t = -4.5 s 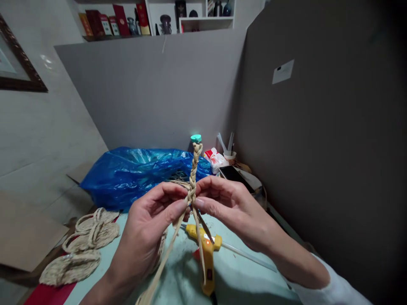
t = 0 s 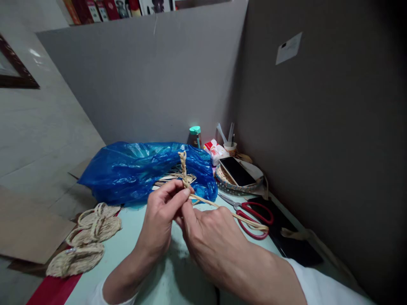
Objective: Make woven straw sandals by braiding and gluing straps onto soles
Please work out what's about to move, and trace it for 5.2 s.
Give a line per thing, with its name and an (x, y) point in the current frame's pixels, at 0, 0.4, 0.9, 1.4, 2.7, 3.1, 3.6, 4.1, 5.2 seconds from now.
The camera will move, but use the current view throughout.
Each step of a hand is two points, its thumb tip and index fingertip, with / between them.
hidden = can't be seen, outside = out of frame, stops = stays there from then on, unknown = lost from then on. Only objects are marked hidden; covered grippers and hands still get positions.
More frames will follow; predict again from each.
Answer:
braided straw strap: (185, 180) (201, 193) (220, 197) (219, 196) (219, 197) (218, 196) (222, 193) (215, 196) (204, 194)
left hand: (192, 188)/(190, 193) (206, 198)/(198, 191) (217, 211)/(212, 200) (218, 217)/(212, 207) (210, 220)/(213, 231) (209, 220)/(214, 219) (220, 226)/(222, 214) (216, 208)/(218, 200) (211, 203)/(210, 207)
right hand: (184, 226)/(183, 221) (210, 197)/(213, 199) (218, 195)/(221, 207) (218, 194)/(219, 207) (212, 203)/(218, 212) (214, 202)/(225, 212) (215, 198)/(223, 206) (211, 205)/(213, 209) (214, 213)/(211, 220)

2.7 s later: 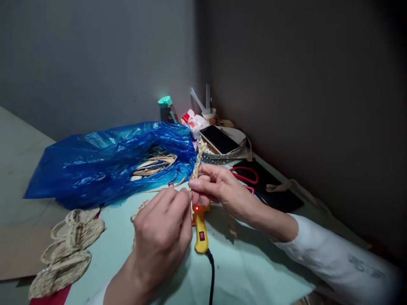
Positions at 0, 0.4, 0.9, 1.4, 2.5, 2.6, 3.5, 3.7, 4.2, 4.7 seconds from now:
braided straw strap: (195, 173) (195, 172) (200, 167) (192, 172) (180, 173) (177, 172) (203, 185) (203, 187) (180, 176) (181, 180)
left hand: (189, 201)/(195, 211) (188, 201)/(195, 198) (203, 202)/(205, 189) (195, 186)/(198, 176) (189, 181)/(190, 185) (188, 181)/(192, 186) (209, 198)/(208, 217) (206, 203)/(208, 221) (184, 192)/(185, 189) (184, 192)/(176, 189)
right hand: (185, 183)/(196, 190) (190, 180)/(205, 188) (192, 175)/(204, 180) (189, 184)/(193, 186) (193, 192)/(193, 199) (190, 199)/(189, 207) (200, 163)/(207, 178) (198, 164)/(206, 179) (180, 200)/(185, 203) (184, 198)/(189, 204)

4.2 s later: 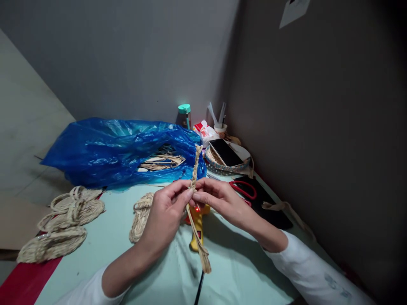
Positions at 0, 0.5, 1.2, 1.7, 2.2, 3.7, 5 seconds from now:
braided straw strap: (195, 175) (194, 179) (202, 172) (201, 176) (197, 177) (192, 173) (214, 184)
left hand: (196, 189)/(196, 186) (195, 189)/(188, 185) (197, 190)/(197, 193) (198, 195)/(194, 196) (199, 200)/(198, 203) (194, 188)/(197, 190) (216, 202)/(216, 208)
right hand: (193, 194)/(194, 199) (194, 193)/(196, 200) (200, 188)/(199, 195) (201, 191)/(206, 200) (197, 189)/(202, 194) (197, 193)/(190, 192) (218, 164)/(214, 178)

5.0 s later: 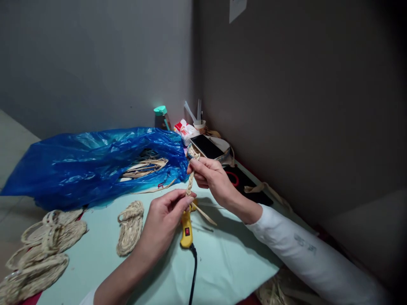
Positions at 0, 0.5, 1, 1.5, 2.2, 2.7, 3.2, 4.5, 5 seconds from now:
braided straw strap: (191, 180) (193, 182) (176, 172) (171, 172) (178, 168) (178, 161) (174, 168) (172, 171) (187, 173)
left hand: (195, 196)/(197, 202) (193, 200)/(198, 203) (176, 187)/(168, 182) (177, 189)/(171, 181) (180, 206)/(185, 200) (175, 188)/(178, 182) (177, 186)/(180, 197) (177, 187)/(177, 193) (183, 191)/(183, 188)
right hand: (191, 159)/(191, 174) (193, 158)/(194, 172) (172, 189)/(178, 197) (174, 189)/(177, 196) (177, 182)/(180, 189) (178, 176)/(182, 184) (179, 188)/(179, 191) (172, 216)/(167, 203) (178, 175)/(189, 191)

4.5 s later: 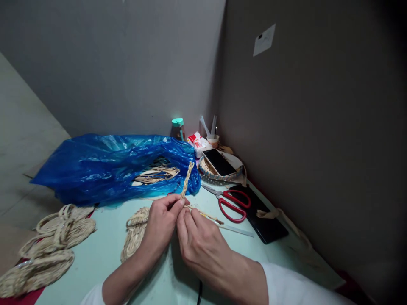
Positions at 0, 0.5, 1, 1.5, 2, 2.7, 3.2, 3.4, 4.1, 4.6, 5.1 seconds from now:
braided straw strap: (186, 184) (201, 188) (198, 190) (194, 184) (196, 182) (197, 181) (201, 180) (203, 180) (189, 181) (189, 180) (189, 185)
left hand: (189, 200)/(187, 207) (196, 206)/(195, 203) (193, 204)/(191, 199) (186, 198)/(186, 200) (184, 201)/(185, 206) (185, 203)/(188, 206) (184, 213)/(192, 199) (187, 215)/(195, 199) (193, 200)/(195, 199) (186, 199)/(186, 199) (189, 200)/(186, 210)
right hand: (182, 230)/(177, 216) (193, 189)/(201, 207) (195, 185)/(198, 198) (187, 204)/(190, 207) (189, 202)/(191, 208) (188, 200)/(192, 206) (191, 197)/(195, 203) (192, 196)/(197, 201) (190, 203)/(187, 207) (186, 213)/(185, 218) (186, 209)/(196, 219)

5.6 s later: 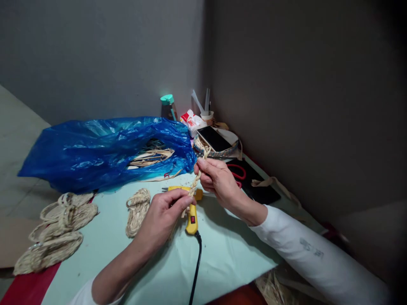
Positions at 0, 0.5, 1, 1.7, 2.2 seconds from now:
braided straw strap: (198, 177) (188, 187) (187, 187) (175, 178) (178, 184)
left hand: (194, 197)/(193, 208) (180, 207)/(181, 227) (181, 208)/(182, 226) (169, 208)/(168, 230) (172, 212)/(171, 242)
right hand: (197, 157)/(198, 173) (188, 166)/(188, 183) (190, 164)/(189, 181) (165, 210)/(161, 204) (167, 216)/(169, 217)

